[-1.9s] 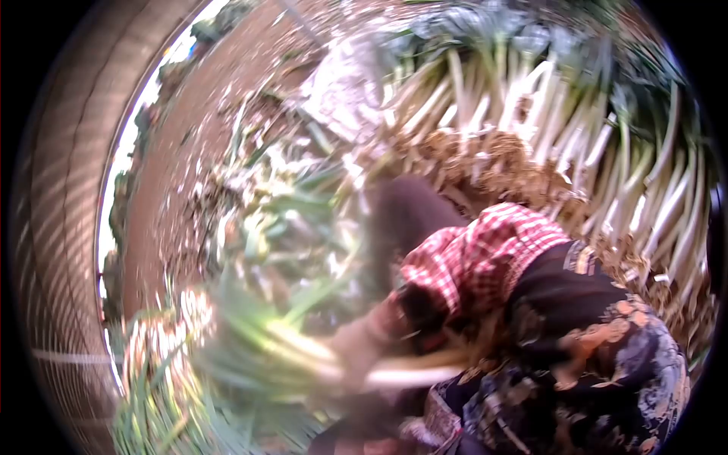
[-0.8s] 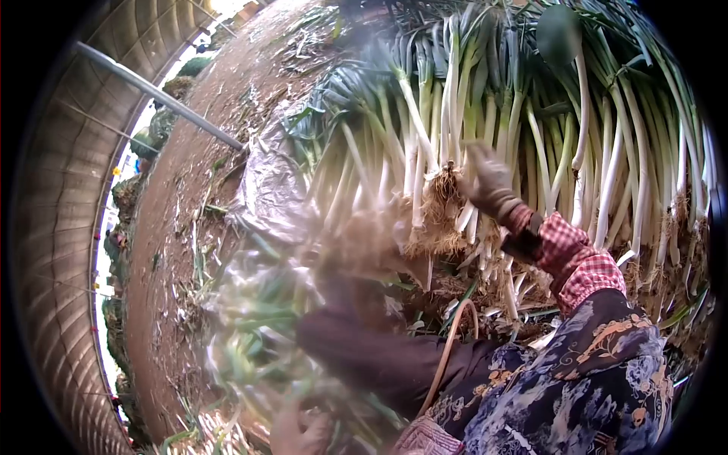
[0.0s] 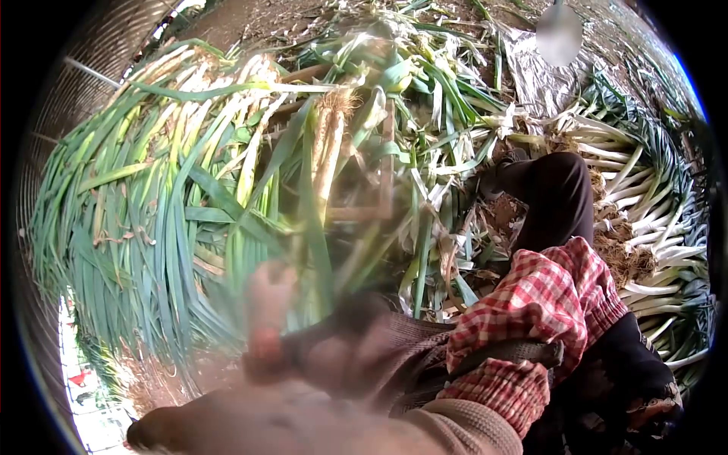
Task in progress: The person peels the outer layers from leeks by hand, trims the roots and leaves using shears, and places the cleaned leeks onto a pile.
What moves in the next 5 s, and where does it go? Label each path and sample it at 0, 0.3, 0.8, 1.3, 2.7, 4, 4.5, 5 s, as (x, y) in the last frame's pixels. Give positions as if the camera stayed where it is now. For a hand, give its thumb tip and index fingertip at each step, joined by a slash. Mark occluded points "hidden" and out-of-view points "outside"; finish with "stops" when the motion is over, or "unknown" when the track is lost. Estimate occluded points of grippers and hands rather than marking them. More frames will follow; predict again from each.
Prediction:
bunch of unpeeled leeks: (318, 193) (289, 147) (252, 82) (238, 66) (296, 90) (317, 98) stops
left hand: (292, 267)/(280, 265) (329, 230)/(302, 207) (269, 191)/(246, 176) (240, 180)/(212, 161) (315, 142)/(298, 133) (252, 110)/(235, 104) (293, 107)/(276, 107) (306, 115)/(295, 131)
right hand: outside (334, 207)/(315, 179) (356, 111)/(358, 108) (294, 106)/(302, 108) (381, 112)/(380, 105) (364, 125)/(372, 121) (368, 129)/(376, 123) (352, 133)/(361, 133)

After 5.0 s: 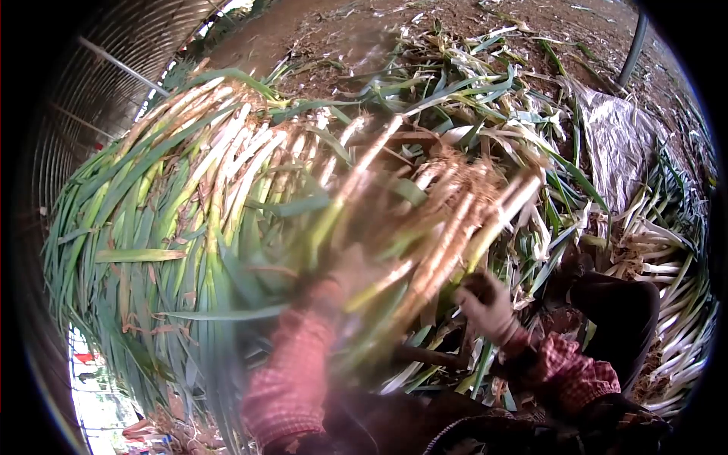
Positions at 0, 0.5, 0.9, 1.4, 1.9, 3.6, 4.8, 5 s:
metal trimming tool: hidden hidden hidden hidden hidden hidden (494, 413) (471, 376)
bunch of unpeeled leeks: (415, 284) (407, 280) (417, 286) (475, 306) (630, 309) (393, 323) stops
left hand: (393, 252)/(371, 249) (357, 236)/(356, 245) (390, 301)/(386, 275) (446, 325)/(432, 289) (659, 314)/(597, 301) unknown
right hand: (451, 296)/(456, 283) (417, 316)/(410, 332) (400, 334)/(400, 315) (456, 360)/(449, 313) (628, 385)/(590, 306) unknown

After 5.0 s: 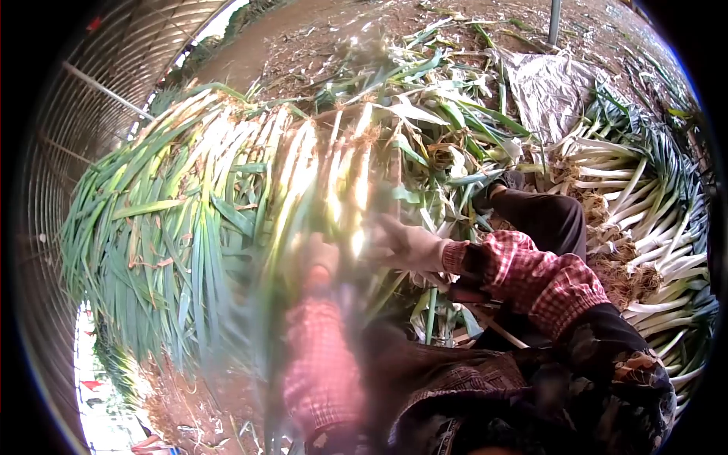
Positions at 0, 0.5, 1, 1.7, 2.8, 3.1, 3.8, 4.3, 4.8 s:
metal trimming tool: (381, 237) (358, 188) (388, 246) (381, 191) (428, 216) (391, 185) (402, 259) (380, 208) (398, 232)
slender leek: hidden hidden (335, 204) (311, 245) (285, 250) stops
left hand: (334, 243)/(319, 238) (350, 237)/(326, 232) (350, 241)/(328, 233) (316, 267)/(297, 253) (381, 269)/(374, 266) (374, 275)/(372, 273) (397, 299)/(392, 287) (339, 264)/(331, 259) (318, 106)/(328, 107)
right hand: (392, 267)/(380, 221) (363, 212)/(360, 181) (394, 273)/(382, 224) (384, 221)/(379, 181) (424, 247)/(423, 199) (392, 210)/(397, 178) (412, 287)/(392, 238) (389, 236)/(385, 207) (403, 253)/(389, 213)

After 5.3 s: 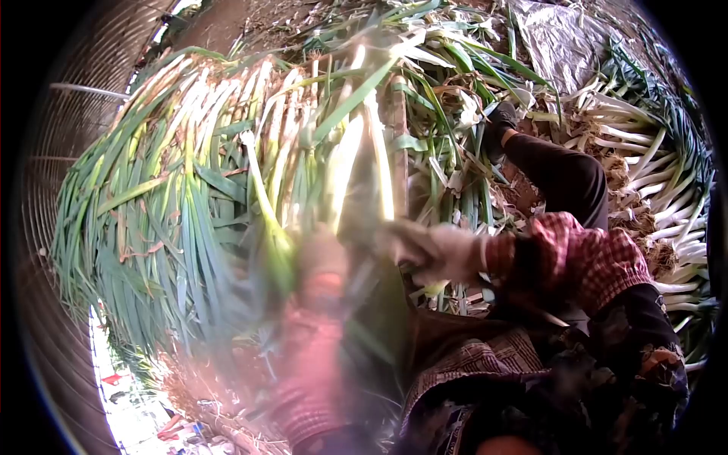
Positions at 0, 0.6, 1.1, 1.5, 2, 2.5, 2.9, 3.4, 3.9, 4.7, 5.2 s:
metal trimming tool: (409, 240) (409, 160) (390, 132) (373, 178) (344, 231) (348, 220) (333, 147) (307, 187) (374, 220) (364, 205) (373, 148)
left hand: (334, 243)/(321, 234) (361, 223)/(344, 219) (374, 228)/(352, 219) (320, 204)/(297, 201) (277, 226)/(263, 229) (296, 229)/(281, 227) (325, 243)/(301, 234) (290, 252)/(283, 252) (306, 249)/(290, 247) (379, 264)/(368, 236) (348, 174)/(323, 183)
right hand: (421, 273)/(392, 224) (410, 193)/(406, 146) (402, 153)/(395, 110) (384, 220)/(353, 165) (355, 252)/(328, 218) (363, 245)/(333, 196) (349, 185)/(335, 145) (343, 226)/(322, 196) (394, 266)/(363, 197) (384, 229)/(350, 191) (395, 180)/(367, 141)

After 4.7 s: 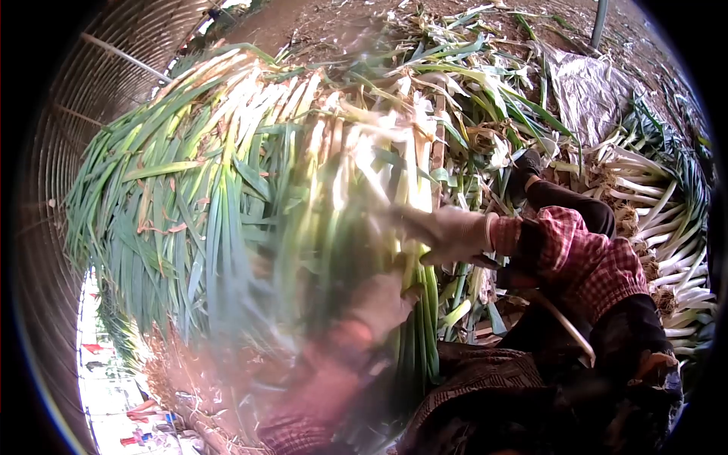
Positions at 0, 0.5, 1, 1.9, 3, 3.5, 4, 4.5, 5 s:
metal trimming tool: (404, 224) (417, 175) (443, 169) (425, 181) (419, 176) (422, 174) (397, 138) (402, 129) (403, 160)
left hand: (408, 282)/(400, 254) (386, 196)/(360, 200) (428, 217)/(423, 202) (331, 155)/(331, 158) (337, 79)/(345, 88) (375, 162)/(367, 157) (367, 149)/(362, 149) (376, 174)/(366, 173) (385, 219)/(377, 220)
right hand: (419, 249)/(393, 210) (433, 207)/(412, 167) (457, 204)/(429, 165) (446, 207)/(427, 169) (431, 199)/(418, 165) (438, 206)/(419, 161) (395, 158)/(399, 137) (397, 161)/(404, 127) (409, 197)/(397, 158)

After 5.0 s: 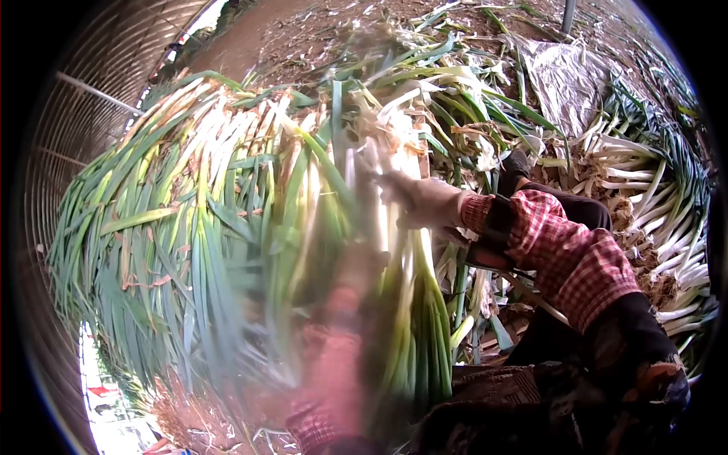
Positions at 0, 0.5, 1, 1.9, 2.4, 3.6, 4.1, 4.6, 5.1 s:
metal trimming tool: (389, 189) (357, 178) (412, 263) (414, 256) (355, 172) (368, 218) (400, 221) (402, 224) (386, 258)
left hand: (376, 252)/(367, 253) (352, 210)/(325, 209) (315, 227)/(330, 232) (352, 228)/(335, 228) (348, 233)/(337, 230) (357, 235)/(330, 227) (259, 112)/(263, 121) (307, 243)/(299, 232) (344, 322)/(336, 321)
right hand: (400, 229)/(382, 187) (370, 211)/(363, 179) (434, 287)/(405, 229) (423, 289)/(400, 234) (360, 202)/(357, 168) (386, 249)/(373, 203) (418, 250)/(399, 209) (424, 248)/(401, 200) (418, 281)/(378, 242)

